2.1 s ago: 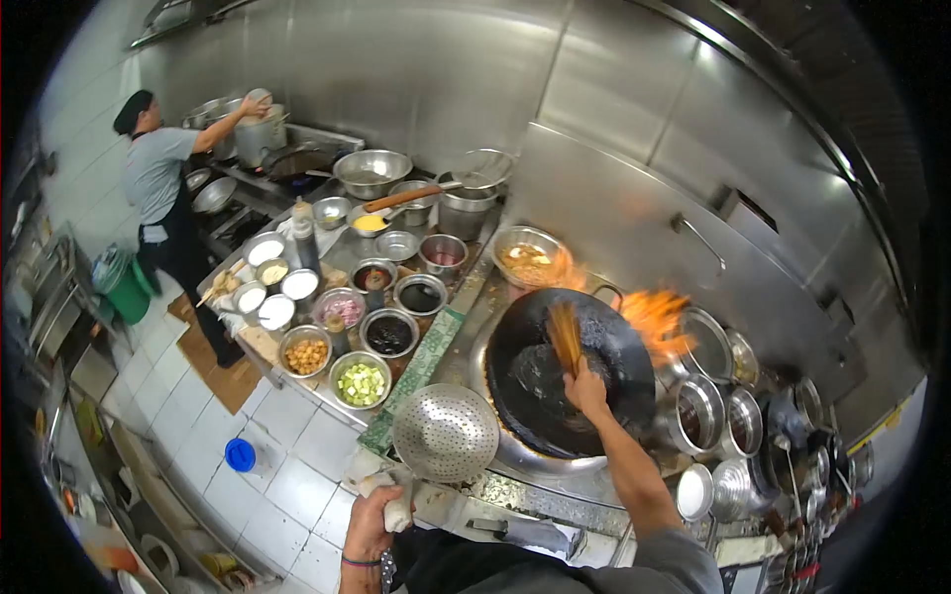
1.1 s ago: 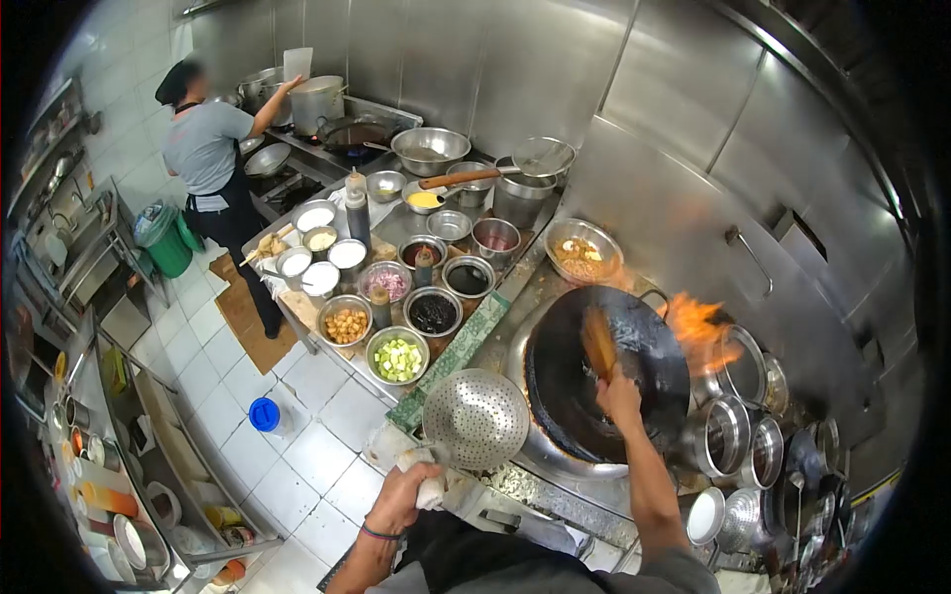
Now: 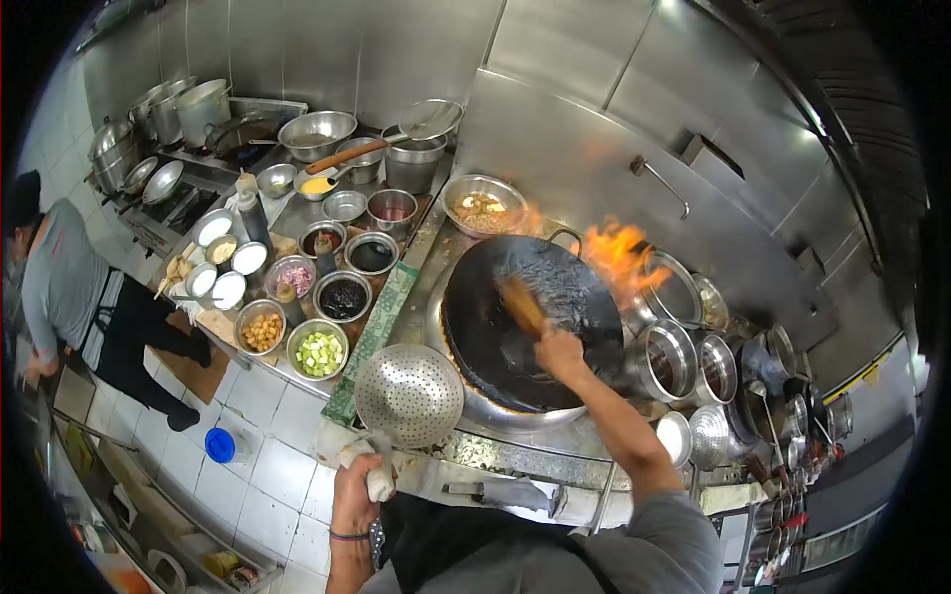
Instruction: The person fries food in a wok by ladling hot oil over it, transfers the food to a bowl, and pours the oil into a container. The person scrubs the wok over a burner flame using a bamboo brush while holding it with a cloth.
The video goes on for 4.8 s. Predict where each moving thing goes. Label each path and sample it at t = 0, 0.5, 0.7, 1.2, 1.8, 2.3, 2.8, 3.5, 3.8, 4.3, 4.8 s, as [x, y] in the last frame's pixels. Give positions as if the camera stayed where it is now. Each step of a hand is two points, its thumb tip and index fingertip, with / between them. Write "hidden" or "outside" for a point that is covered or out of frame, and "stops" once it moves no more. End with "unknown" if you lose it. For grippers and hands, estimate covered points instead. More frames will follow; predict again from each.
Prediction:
bamboo wok brush: [525, 309] [524, 352] [574, 308] [565, 386] [569, 272] [550, 384] [627, 374] [610, 385] [626, 395] [677, 436] [663, 427]
white cloth: [371, 471] [376, 469] [372, 467] [374, 463] [374, 473] [458, 445] [507, 406] [492, 390] [487, 398] [477, 410] [482, 412]
left hand: [372, 458]/[376, 453] [377, 457]/[383, 450] [372, 454]/[378, 452] [373, 449]/[378, 445] [376, 458]/[381, 455] [471, 434]/[470, 431] [513, 377]/[517, 402] [507, 371]/[508, 383] [500, 384]/[500, 395] [488, 396]/[485, 406] [492, 405]/[489, 403]
right hand: [540, 347]/[553, 329] [562, 377]/[564, 355] [584, 338]/[590, 330] [595, 405]/[599, 385] [565, 313]/[584, 297] [586, 413]/[584, 384] [619, 423]/[645, 403] [592, 438]/[621, 414] [602, 443]/[628, 424] [646, 477]/[667, 469] [642, 466]/[660, 457]

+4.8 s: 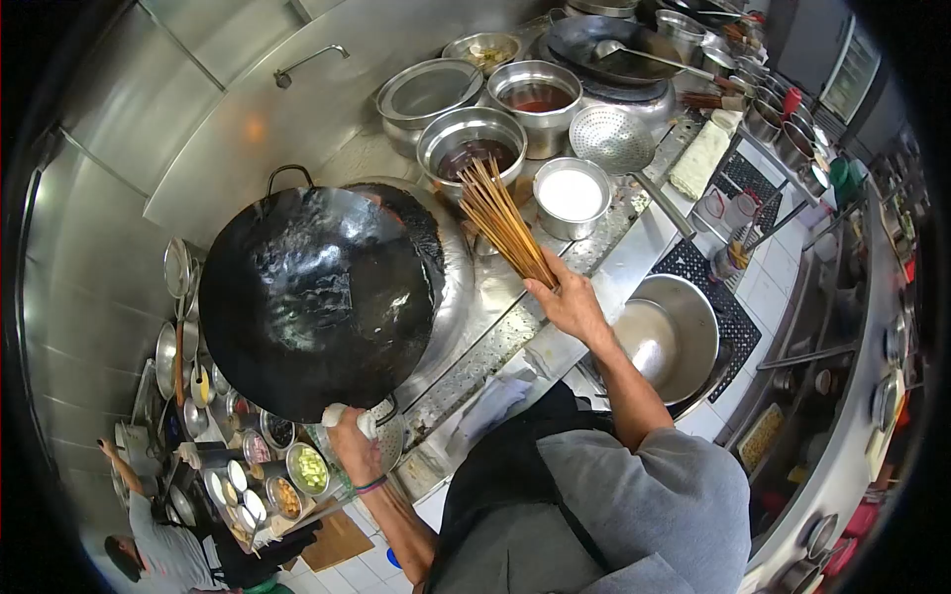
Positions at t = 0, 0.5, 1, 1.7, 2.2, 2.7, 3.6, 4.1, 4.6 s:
large black wok: [316, 303] [310, 282] [323, 288] [342, 286] stops
bamboo wok brush: [505, 226] [425, 231] [428, 240] [319, 156] [314, 294] [340, 212] [363, 217] [339, 203] [309, 287]
white cloth: [354, 420] [350, 414] [362, 426] [363, 392] [368, 383] [366, 380] [372, 376] stops
left hand: [352, 407]/[351, 408] [352, 405]/[342, 400] [360, 415]/[351, 409] [354, 376]/[363, 380] [357, 366]/[366, 369] [354, 363]/[368, 368] [365, 363]/[372, 368] stops
right hand: [531, 283]/[546, 247] [459, 275]/[465, 238] [458, 289]/[462, 246] [339, 238]/[334, 181] [353, 309]/[340, 282] [372, 253]/[366, 224] [411, 239]/[397, 214] [373, 249]/[362, 215] [348, 283]/[340, 252]

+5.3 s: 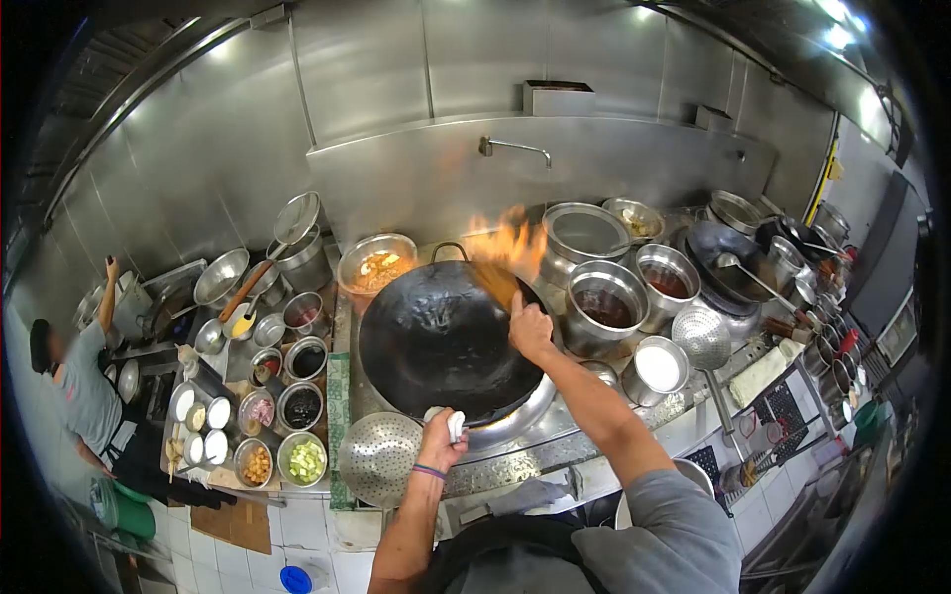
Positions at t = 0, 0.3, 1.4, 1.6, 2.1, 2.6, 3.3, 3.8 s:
large black wok: [456, 342] [456, 342] [454, 342] [455, 344] [452, 341] [450, 347] [444, 355] [438, 353]
bamboo wok brush: [498, 285] [441, 374] [437, 380] [489, 272] [519, 360] [452, 410] [413, 411] [588, 423]
white cloth: [452, 425] [453, 425] [456, 424] [456, 423] [456, 423] [463, 466] [451, 468] [447, 453]
right hand: [509, 329]/[514, 303] [483, 388]/[477, 374] [487, 383]/[477, 362] [488, 323]/[504, 299] [561, 369]/[557, 344] [516, 437]/[502, 400] [464, 433]/[456, 398] [599, 463]/[617, 441]

